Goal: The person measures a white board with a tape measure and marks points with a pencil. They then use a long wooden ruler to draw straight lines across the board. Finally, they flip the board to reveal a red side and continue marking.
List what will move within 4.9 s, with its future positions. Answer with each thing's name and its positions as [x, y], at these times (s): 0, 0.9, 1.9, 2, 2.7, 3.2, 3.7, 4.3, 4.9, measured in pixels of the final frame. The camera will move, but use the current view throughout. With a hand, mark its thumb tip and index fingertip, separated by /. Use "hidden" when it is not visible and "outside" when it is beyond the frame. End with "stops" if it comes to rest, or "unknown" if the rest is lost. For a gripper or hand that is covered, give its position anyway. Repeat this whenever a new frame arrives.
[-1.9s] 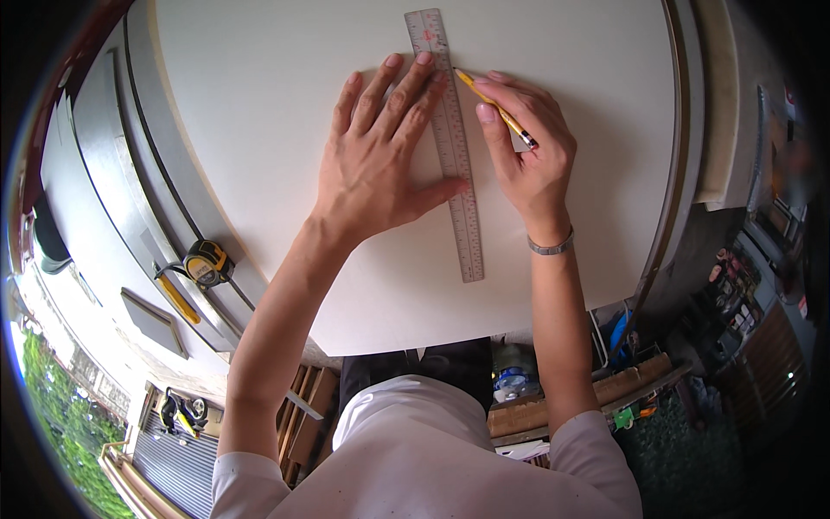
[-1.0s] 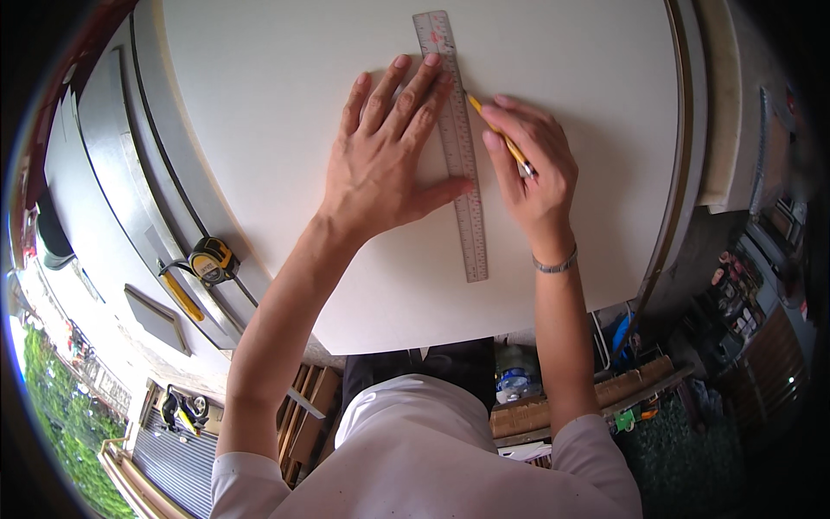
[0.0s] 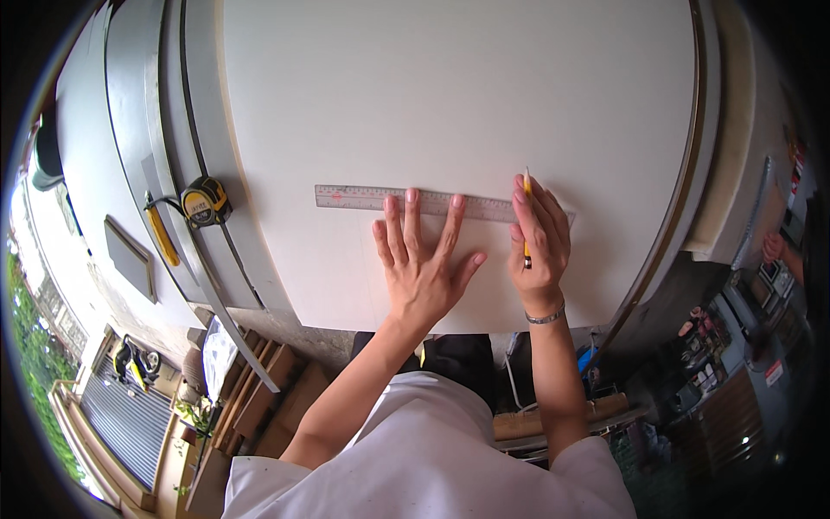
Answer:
clear plastic ruler: [446, 205] [446, 181] [445, 171] [444, 170] [447, 171] [459, 86] [459, 82] stops
yellow pencil: [527, 221] [529, 217] [451, 155] [436, 154] [607, 138] [573, 121] [571, 118] [574, 119] [436, 49]
left hand: [481, 251]/[455, 197] [494, 235]/[466, 180] [496, 229]/[468, 177] [496, 228]/[468, 181] [496, 226]/[471, 167] [512, 154]/[477, 83] [514, 153]/[477, 82] [513, 154]/[474, 79] [513, 154]/[472, 90]
right hand: [510, 216]/[512, 189] [515, 216]/[518, 186] [435, 157]/[441, 153] [415, 164]/[423, 154] [620, 138]/[602, 119] [561, 124]/[559, 90] [556, 121]/[555, 89] [566, 120]/[565, 90] [421, 49]/[418, 51]

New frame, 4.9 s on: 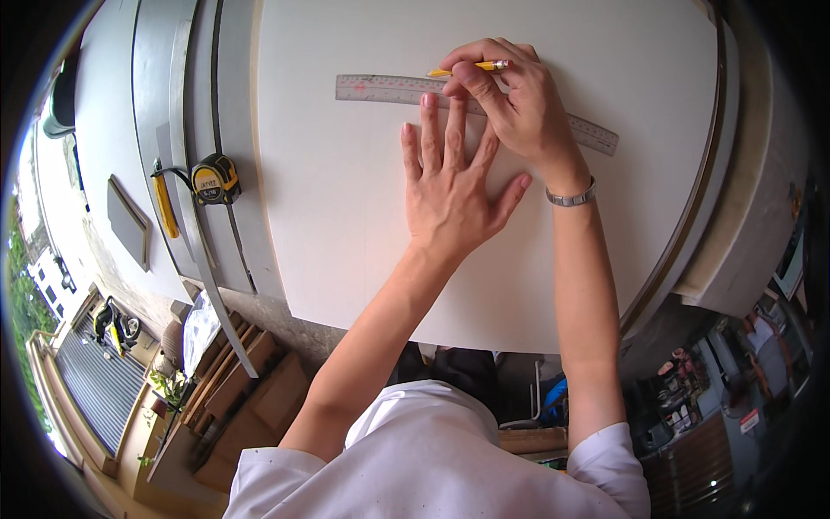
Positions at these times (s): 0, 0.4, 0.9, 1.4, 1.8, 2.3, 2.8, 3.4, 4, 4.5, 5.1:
clear plastic ruler: [479, 101] [483, 101] [462, 158] [474, 161] [467, 175] [144, 198] [145, 208] [155, 222] stops
yellow pencil: [469, 69] [539, 84] [625, 224] [476, 236] [360, 248] [268, 260] [234, 191] hidden hidden hidden hidden
large white board with red reverse side: [488, 119] [488, 119] [488, 119] [488, 119] [488, 119] [488, 119] [488, 119] [488, 119] [488, 119] [510, 124] [498, 119]
long wooden ruler: [704, 162] [704, 162] [704, 162] [704, 162] [704, 162] [704, 162] [704, 162] [704, 162] [673, 182] [668, 186] [685, 186]
left hand: [524, 180]/[495, 113] [523, 178]/[501, 104] [446, 177]/[449, 134] [461, 155]/[463, 131] [479, 156]/[476, 135] [180, 222]/[170, 209] [181, 223]/[178, 214] [197, 238]/[180, 228] [316, 239]/[291, 216] [308, 250]/[281, 234] [298, 234]/[283, 235]
right hand: [456, 67]/[451, 67] [531, 72]/[528, 82] [614, 207]/[609, 203] [588, 314]/[579, 301] [526, 363]/[522, 338] [248, 234]/[255, 238] [221, 200]/[232, 189] [516, 301]/[518, 291] [586, 333]/[607, 334] [576, 324]/[585, 323] [587, 285]/[607, 286]

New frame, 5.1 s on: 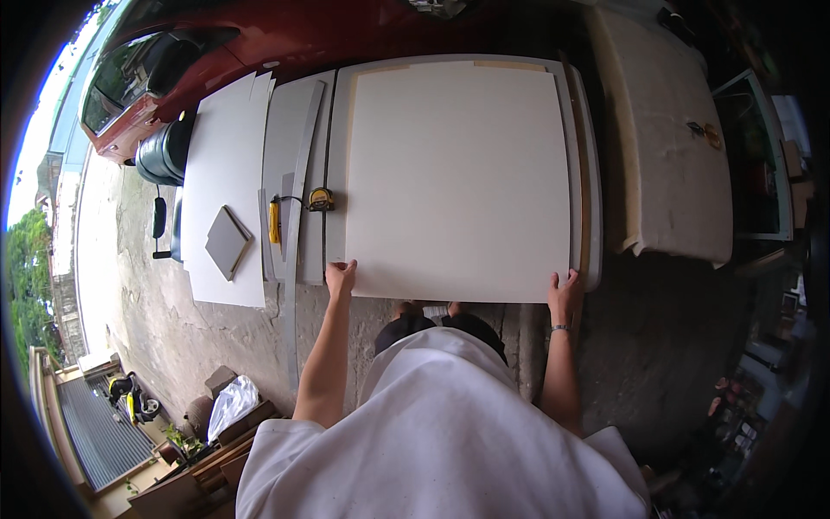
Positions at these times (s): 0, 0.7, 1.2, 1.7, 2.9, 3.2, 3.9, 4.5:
large white board with red reverse side: [458, 175] [449, 170] outside [492, 62] [485, 169] [477, 161] [431, 165] [431, 165]
long wooden ruler: [585, 175] [585, 175] [585, 175] [585, 175] [623, 207] [668, 195] [464, 200] [417, 182]
yellow utility knife: [275, 221] [275, 221] [275, 221] [275, 221] [275, 221] [275, 221] [275, 221] [323, 256]
left hand: [354, 262]/[343, 266] [326, 264]/[333, 252] [108, 35]/[117, 17] outside [375, 268]/[378, 266] [422, 274]/[423, 273] [281, 223]/[270, 218] [319, 264]/[328, 262]
right hand: [554, 273]/[571, 271] [617, 271]/[608, 265] unknown

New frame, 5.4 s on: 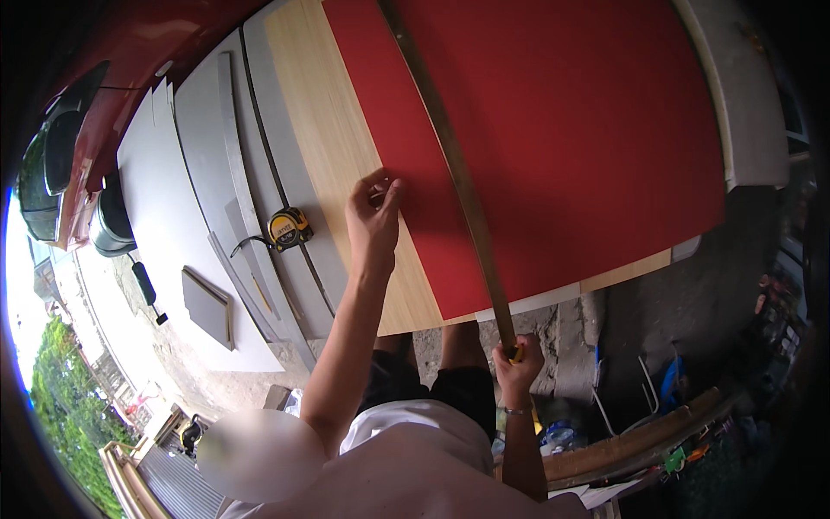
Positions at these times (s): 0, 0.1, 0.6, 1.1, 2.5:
yellow utility knife: [515, 353] [517, 358] [517, 356] [527, 378] [500, 352]
left hand: [398, 179]/[382, 170] [405, 179]/[391, 168] [419, 157]/[405, 137] [430, 196]/[393, 146] [463, 191]/[431, 100]
right hand: [495, 344]/[512, 343] [499, 350]/[515, 349] [500, 346]/[515, 347] [506, 369]/[523, 365] [486, 340]/[502, 332]

